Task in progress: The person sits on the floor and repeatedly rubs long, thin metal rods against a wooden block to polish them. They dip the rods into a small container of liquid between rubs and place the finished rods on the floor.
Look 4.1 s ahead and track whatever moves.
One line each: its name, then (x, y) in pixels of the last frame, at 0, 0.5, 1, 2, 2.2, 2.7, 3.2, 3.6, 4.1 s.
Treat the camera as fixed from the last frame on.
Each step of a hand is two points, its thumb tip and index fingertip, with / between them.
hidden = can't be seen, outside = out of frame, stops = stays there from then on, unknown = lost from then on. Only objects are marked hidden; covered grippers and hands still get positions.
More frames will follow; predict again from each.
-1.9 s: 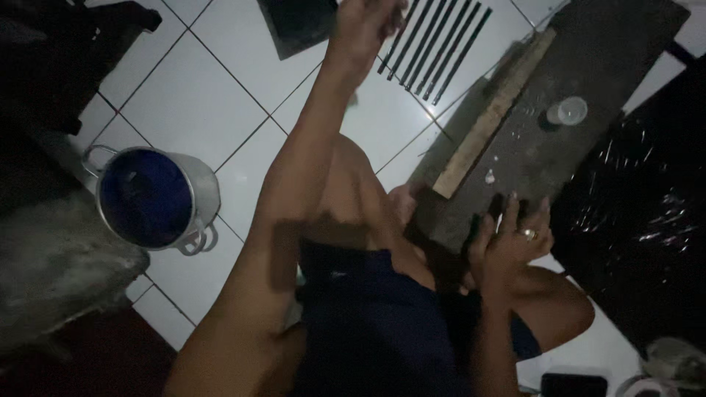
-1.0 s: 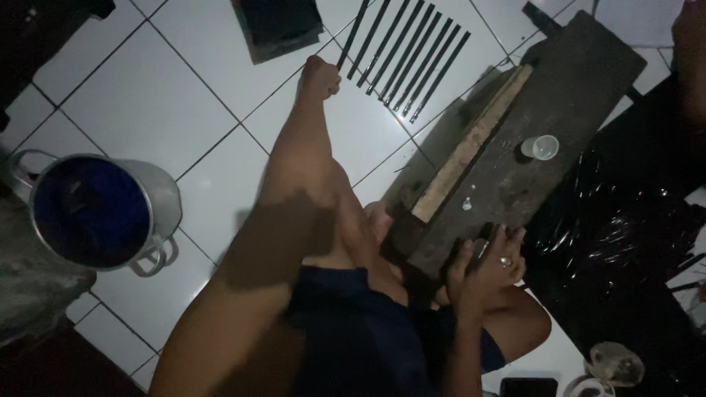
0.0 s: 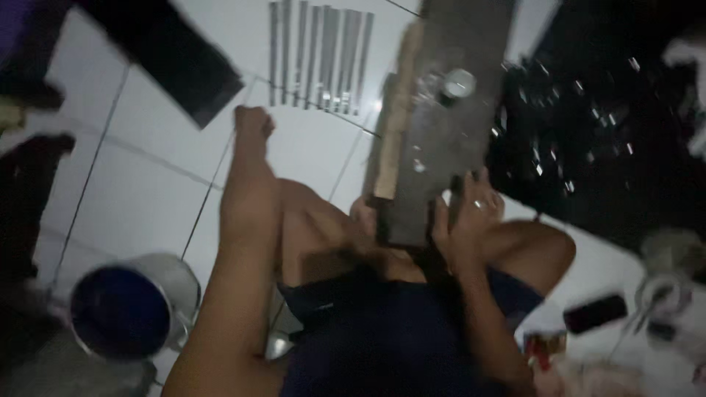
thin black rod: hidden hidden hidden (432, 220) (418, 219) (439, 191) (445, 188) (431, 198) (440, 184)
left hand: (261, 114)/(262, 114) (273, 106)/(282, 123) (335, 161)/(338, 161) (406, 236)/(406, 221) (395, 240)/(394, 228) (415, 224)/(421, 199) (416, 220)/(417, 196) (392, 245)/(398, 217) (405, 221)/(401, 209)
right hand: (445, 199)/(472, 171) (562, 177)/(611, 159) (566, 165)/(610, 145) (499, 164)/(527, 123) (493, 149)/(517, 116) (493, 130)/(508, 96) (518, 129)/(540, 101) (491, 144)/(512, 106) (482, 111)/(487, 95)

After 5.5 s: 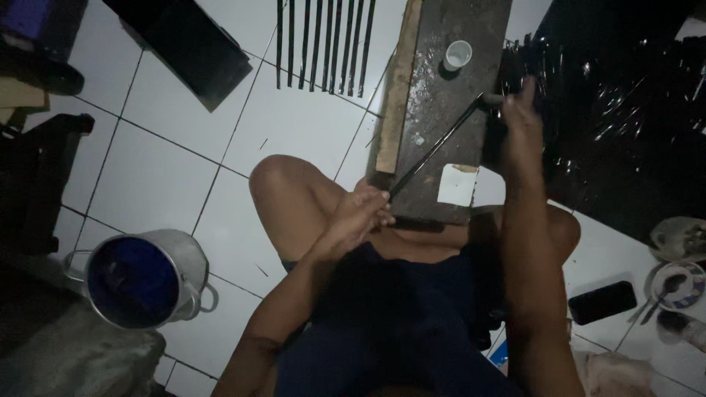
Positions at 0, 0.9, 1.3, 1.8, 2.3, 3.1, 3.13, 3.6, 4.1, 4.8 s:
thin black rod: (436, 147) (439, 145) (441, 145) (442, 141) (442, 143) (436, 145) (436, 144) (438, 144) (434, 145) (358, 46)
left hand: (386, 194)/(388, 201) (389, 194)/(391, 205) (389, 196)/(393, 205) (386, 196)/(393, 200) (389, 199)/(392, 204) (388, 197)/(392, 204) (387, 197)/(391, 203) (388, 195)/(388, 208) (385, 195)/(388, 204) (336, 74)/(343, 67)
right hand: (510, 97)/(488, 98) (424, 188)/(420, 177) (418, 197)/(412, 178) (404, 211)/(398, 194) (419, 194)/(413, 174) (479, 121)/(478, 105) (479, 120)/(478, 105) (490, 115)/(484, 99) (440, 164)/(440, 151) (443, 186)/(442, 166)

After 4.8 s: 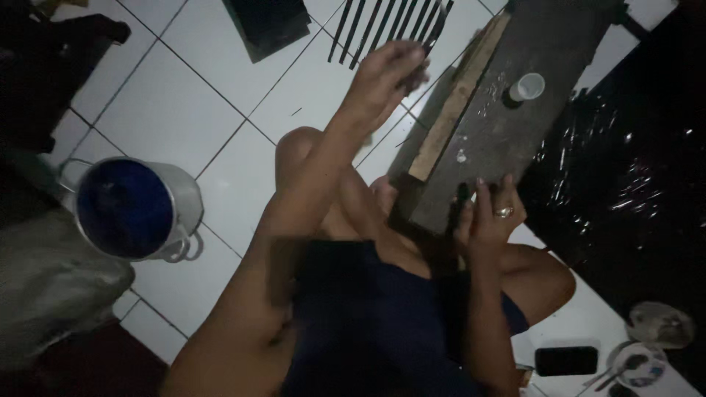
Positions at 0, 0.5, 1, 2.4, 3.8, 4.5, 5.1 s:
thin black rod: (435, 33) (364, 26) (325, 23) (342, 7) stops
black toy truck: (267, 24) (267, 24) (267, 24) (244, 4) outside outside outside
left hand: (415, 57)/(422, 51) outside (324, 47)/(327, 49) (251, 27)/(254, 18) outside (342, 104)/(349, 115) (436, 174)/(423, 190)
right hand: (476, 201)/(483, 182) (478, 195)/(490, 177) (471, 194)/(489, 174) (470, 195)/(498, 175) (477, 196)/(505, 172) (615, 200)/(675, 197) (621, 199)/(669, 190)

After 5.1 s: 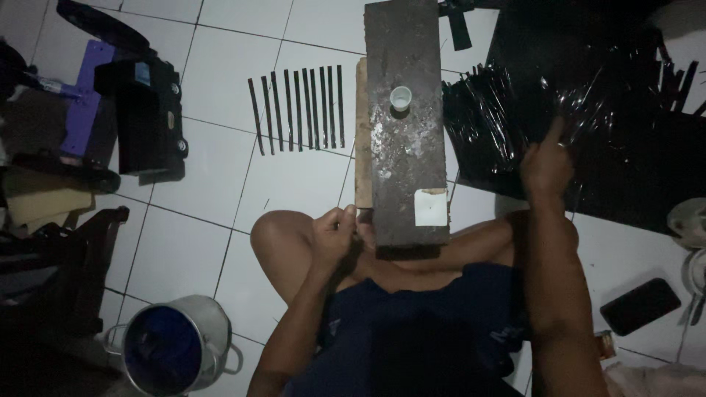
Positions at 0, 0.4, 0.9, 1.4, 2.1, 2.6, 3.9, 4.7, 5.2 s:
thin black rod: hidden hidden (409, 200) (380, 177) (371, 184) (378, 166) (376, 161) (378, 165) (381, 166)
left hand: (352, 209)/(351, 226) (371, 214)/(370, 192) (399, 235)/(405, 225) (372, 229)/(375, 225) (369, 229)/(373, 236) (367, 228)/(373, 227) (365, 223)/(375, 225) (369, 224)/(381, 224) (372, 225)/(379, 228)
right hand: (532, 146)/(563, 117) (552, 145)/(593, 111) (447, 160)/(471, 113) (415, 124)/(419, 92) (404, 111)/(406, 95) (441, 90)/(436, 107) (391, 215)/(382, 204) (385, 224)/(376, 213) (397, 200)/(388, 188)

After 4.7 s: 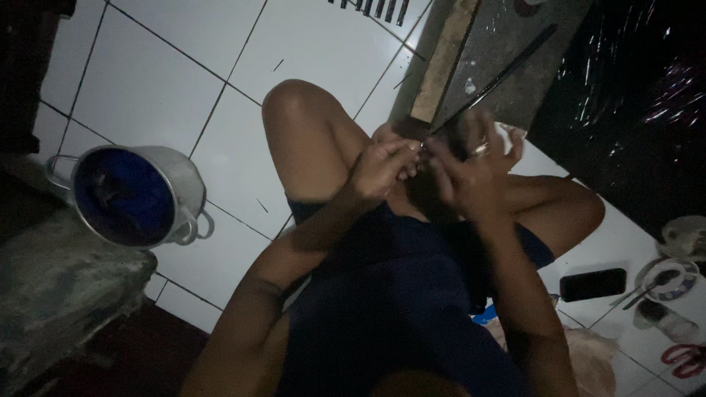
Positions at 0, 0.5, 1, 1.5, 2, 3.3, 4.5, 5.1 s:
thin black rod: (490, 85) (487, 88) (486, 89) (478, 95) (484, 90) outside outside outside
left hand: (413, 147)/(422, 151) (414, 150)/(418, 154) (413, 148)/(417, 158) (413, 149)/(415, 158) (414, 147)/(416, 158) outside (243, 20)/(246, 31) (296, 62)/(295, 62)
right hand: (436, 156)/(434, 140) (462, 133)/(459, 114) (458, 137)/(458, 120) (553, 59)/(549, 47) (484, 115)/(484, 112) (448, 137)/(466, 110) (485, 139)/(530, 111) (644, 123)/outside

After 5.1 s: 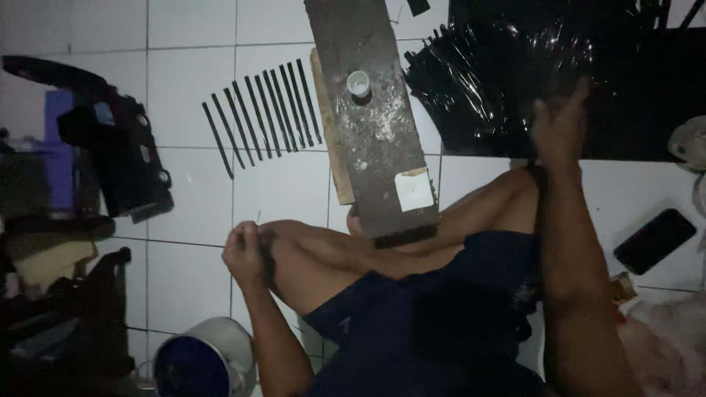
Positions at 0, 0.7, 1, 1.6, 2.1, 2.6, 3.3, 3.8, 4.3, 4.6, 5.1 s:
thin black rod: hidden hidden hidden hidden hidden (415, 183) (387, 180) (383, 179) (387, 173) (382, 174) (388, 177)
left hand: (250, 225)/(251, 224) (311, 211)/(321, 218) (319, 213)/(319, 209) (325, 209)/(330, 208) (403, 208)/(406, 202) (403, 219)/(408, 204) (371, 234)/(375, 223) (366, 234)/(373, 226) (368, 235)/(372, 230) (367, 233)/(372, 230) (369, 239)/(373, 227)
right hand: (536, 106)/(586, 73) (530, 121)/(554, 75) (537, 136)/(540, 79) (583, 101)/(613, 51) (627, 125)/(687, 87) (440, 122)/(461, 75) (383, 106)/(373, 84) (376, 92)/(378, 79) (398, 69)/(389, 58) (417, 112)/(407, 116) (414, 125)/(411, 133)

